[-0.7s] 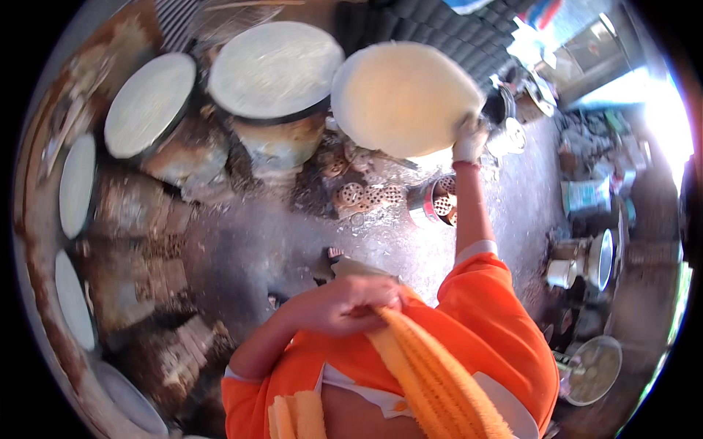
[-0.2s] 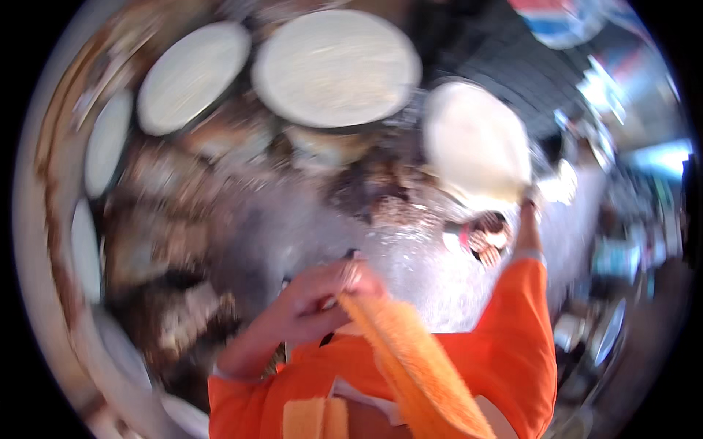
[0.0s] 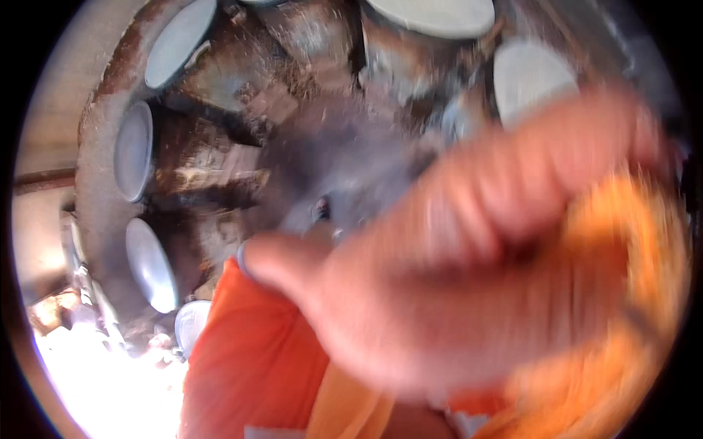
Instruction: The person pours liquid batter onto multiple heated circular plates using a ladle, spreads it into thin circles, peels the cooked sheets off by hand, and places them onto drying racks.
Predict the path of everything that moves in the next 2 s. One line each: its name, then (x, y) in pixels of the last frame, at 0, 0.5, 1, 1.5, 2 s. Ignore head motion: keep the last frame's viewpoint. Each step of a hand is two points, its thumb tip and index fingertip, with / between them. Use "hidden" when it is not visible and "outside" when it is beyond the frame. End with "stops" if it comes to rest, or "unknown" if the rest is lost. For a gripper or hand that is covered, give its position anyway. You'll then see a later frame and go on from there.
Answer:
round pale cooked sheet: (541, 225) (130, 126) hidden hidden hidden
left hand: (498, 357)/(573, 300) (86, 251)/(89, 248) (89, 186)/(92, 182) (85, 200)/(89, 193) (92, 143)/(99, 140)
right hand: (558, 258)/(565, 258) (281, 148)/(292, 151) (266, 113)/(264, 116) (259, 111)/(258, 116) (235, 45)/(240, 51)

